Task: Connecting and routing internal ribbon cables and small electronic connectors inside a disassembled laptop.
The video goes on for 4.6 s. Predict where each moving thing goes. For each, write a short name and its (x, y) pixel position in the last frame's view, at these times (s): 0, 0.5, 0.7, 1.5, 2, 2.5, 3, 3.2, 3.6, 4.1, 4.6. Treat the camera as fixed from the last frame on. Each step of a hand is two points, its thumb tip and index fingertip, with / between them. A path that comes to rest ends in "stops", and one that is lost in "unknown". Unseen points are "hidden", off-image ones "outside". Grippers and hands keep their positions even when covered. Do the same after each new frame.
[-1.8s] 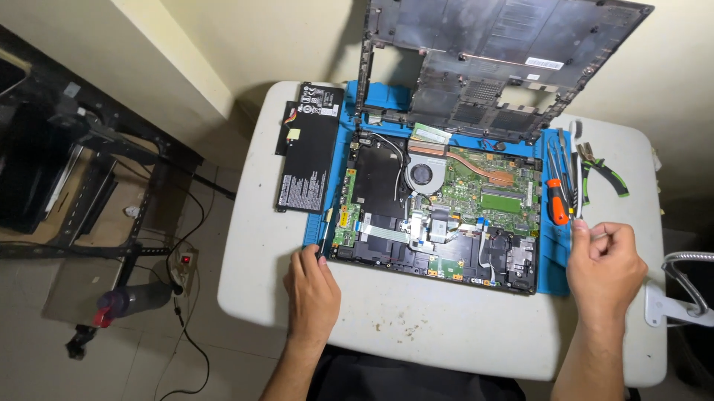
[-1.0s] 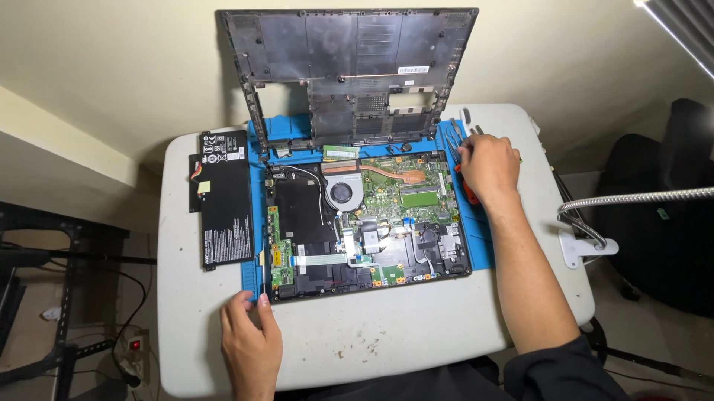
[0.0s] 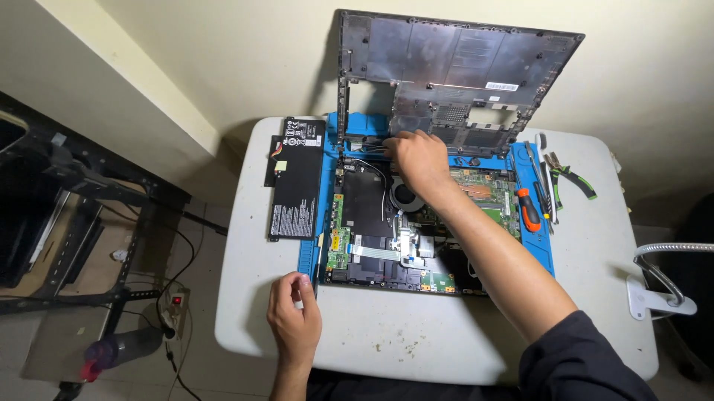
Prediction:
metal tweezers: (368, 143) (368, 143) (370, 143) (403, 249) (384, 258) (375, 255) (371, 291) (375, 284) (368, 278) (373, 280) (368, 274)
small green circuit board: (432, 231) (432, 231) (432, 231) (432, 231) (432, 231) (432, 231) (432, 231) (432, 231) (432, 231) (438, 228) (428, 249)
left hand: (303, 281)/(304, 280) (304, 278)/(305, 279) (303, 278)/(304, 279) (383, 294)/(369, 273) (373, 281)/(373, 271) (363, 283)/(371, 279) (360, 288)/(348, 272) (385, 292)/(376, 276) (398, 282)/(396, 272) (402, 282)/(399, 271) (393, 272)/(386, 265)
right hand: (389, 150)/(388, 153) (382, 153)/(383, 148) (384, 149)/(385, 152) (399, 227)/(393, 222) (387, 250)/(390, 247) (429, 221)/(424, 214) (415, 289)/(405, 286) (414, 291)/(409, 294) (451, 240)/(447, 229) (446, 236)/(442, 229) (430, 259)/(424, 242)

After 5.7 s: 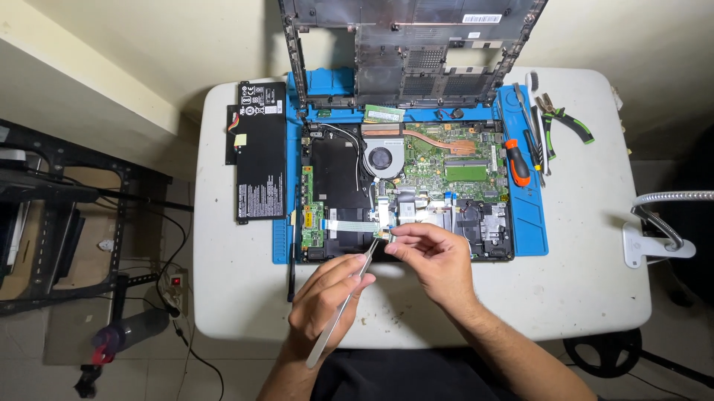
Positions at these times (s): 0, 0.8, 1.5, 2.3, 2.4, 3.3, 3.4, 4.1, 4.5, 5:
metal tweezers: (343, 303) (340, 292) (309, 274) (317, 269) (318, 270) (293, 170) (295, 166) (281, 181) (280, 178) (294, 164)
small green circuit board: (384, 235) (378, 247) (385, 237) (375, 238) (374, 238) (328, 141) (329, 139) (315, 150) (315, 147) (329, 139)
left hand: (372, 278)/(358, 279) (370, 276)/(353, 273) (335, 264)/(321, 267) (334, 255)/(326, 266) (336, 255)/(327, 266) (306, 146)/(302, 161) (308, 142)/(304, 156) (294, 159)/(291, 171) (293, 154)/(290, 168) (308, 142)/(306, 154)
right hand: (388, 250)/(393, 231) (384, 255)/(387, 238) (393, 245)/(391, 233) (384, 247)/(383, 237) (382, 247)/(381, 237) (418, 228)/(420, 220) (419, 228)/(421, 221) (351, 153)/(354, 147) (342, 139)/(347, 137) (346, 135)/(348, 132)

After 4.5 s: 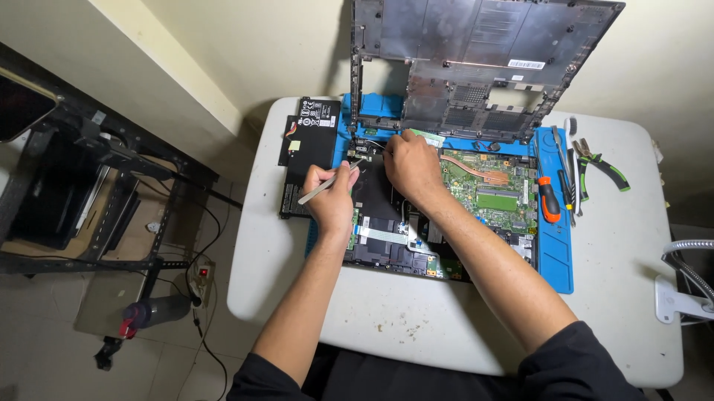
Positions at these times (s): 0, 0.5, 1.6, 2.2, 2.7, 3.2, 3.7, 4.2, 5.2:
metal tweezers: (330, 182) (344, 172) (344, 170) (337, 172) (335, 182) (339, 179) (347, 171) (345, 170) (330, 198)
left hand: (345, 162)/(341, 174) (359, 154)/(355, 165) (363, 152)/(358, 161) (360, 162)/(351, 163) (356, 171)/(346, 172) (361, 168)/(352, 168) (372, 162)/(364, 164) (369, 160)/(361, 162) (352, 188)/(343, 187)
right hand: (389, 156)/(393, 155) (392, 154)/(395, 151) (385, 160)/(388, 157) (384, 161)/(386, 155) (383, 161)/(386, 155) (385, 159)/(387, 153) (385, 160)/(387, 152) (385, 159)/(386, 153) (383, 157)/(379, 151)

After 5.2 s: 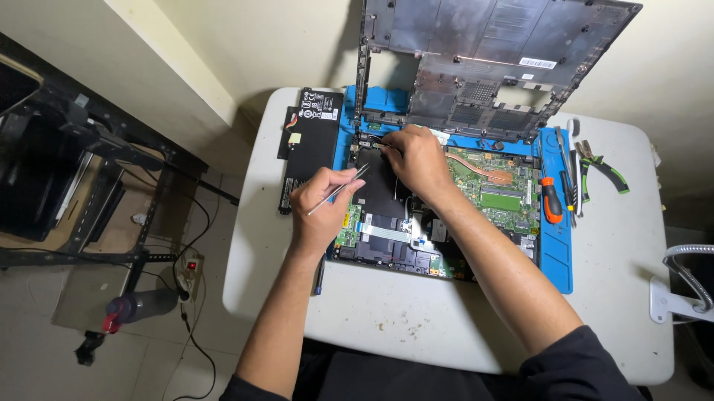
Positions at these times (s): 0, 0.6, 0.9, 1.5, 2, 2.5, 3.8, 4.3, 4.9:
metal tweezers: (337, 190) (327, 209) (328, 210) (333, 214) (339, 230) (432, 241) (562, 192) stops
black precision screwdriver with blue cap and taped shaft: (320, 275) (320, 275) (320, 275) (320, 275) (320, 275) (320, 275) (332, 222) (383, 220) (418, 232)
left hand: (360, 181)/(350, 180) (351, 201)/(338, 199) (353, 202)/(340, 200) (357, 207)/(345, 207) (358, 218)/(348, 219) (431, 259)/(414, 240) (328, 263)/(324, 244) (356, 267)/(358, 255) (382, 271)/(385, 256)
right hand: (387, 150)/(384, 144) (386, 150)/(384, 145) (385, 149)/(384, 144) (382, 153)/(380, 147) (379, 211)/(373, 178) (464, 249)/(456, 237) (569, 205)/(573, 203) (435, 242)/(440, 229) (447, 232)/(436, 229)

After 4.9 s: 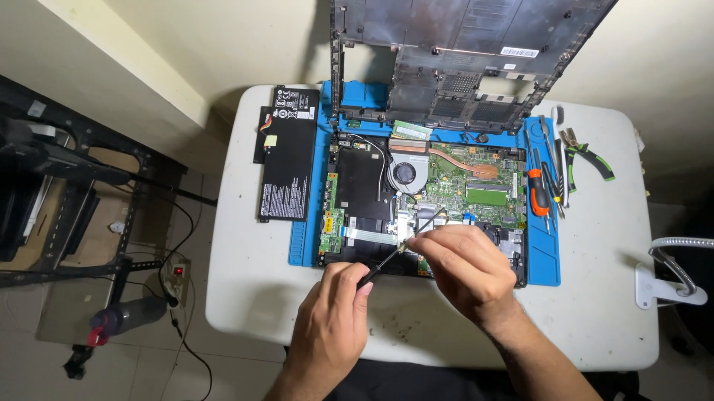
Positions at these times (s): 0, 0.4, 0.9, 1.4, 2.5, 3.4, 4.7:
black precision screwdriver with blue cap and taped shaft: (394, 254) (382, 256) (403, 278) (408, 277) (403, 259) (327, 166) (346, 122)
left hand: (363, 285)/(366, 270) (348, 289)/(350, 277) (357, 304)/(362, 293) (365, 303)/(368, 294) (350, 284)/(342, 282) (286, 157)/(282, 157) (340, 104)/(336, 108)
right hand: (427, 245)/(416, 241) (464, 238)/(470, 230) (472, 251)/(467, 250) (463, 252)/(457, 248) (454, 237)/(450, 232) (471, 223)/(483, 225) (482, 231)/(497, 241)

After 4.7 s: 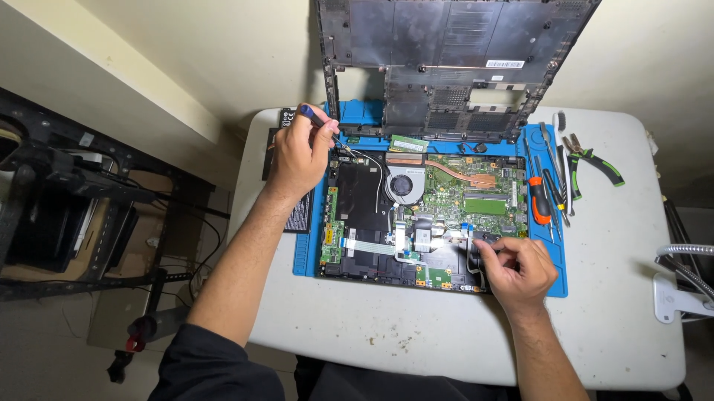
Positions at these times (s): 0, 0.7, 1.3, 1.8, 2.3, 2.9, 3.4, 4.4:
black precision screwdriver with blue cap and taped shaft: (334, 138) (344, 139) (357, 139) (355, 139) (352, 139) (350, 142) (350, 142) (271, 177)
left hand: (330, 123)/(328, 126) (328, 124)/(333, 122) (332, 111)/(366, 110) (357, 140)/(349, 111) (368, 120)/(328, 119) (355, 127)/(329, 129) (340, 127)/(325, 136) (267, 222)/(270, 221)
right hand: (479, 239)/(495, 249) (475, 239)/(492, 250) (464, 239)/(482, 249) (460, 240)/(476, 248) (459, 240)/(474, 250) (459, 240)/(474, 250) (458, 240)/(474, 249) (460, 240)/(472, 243)

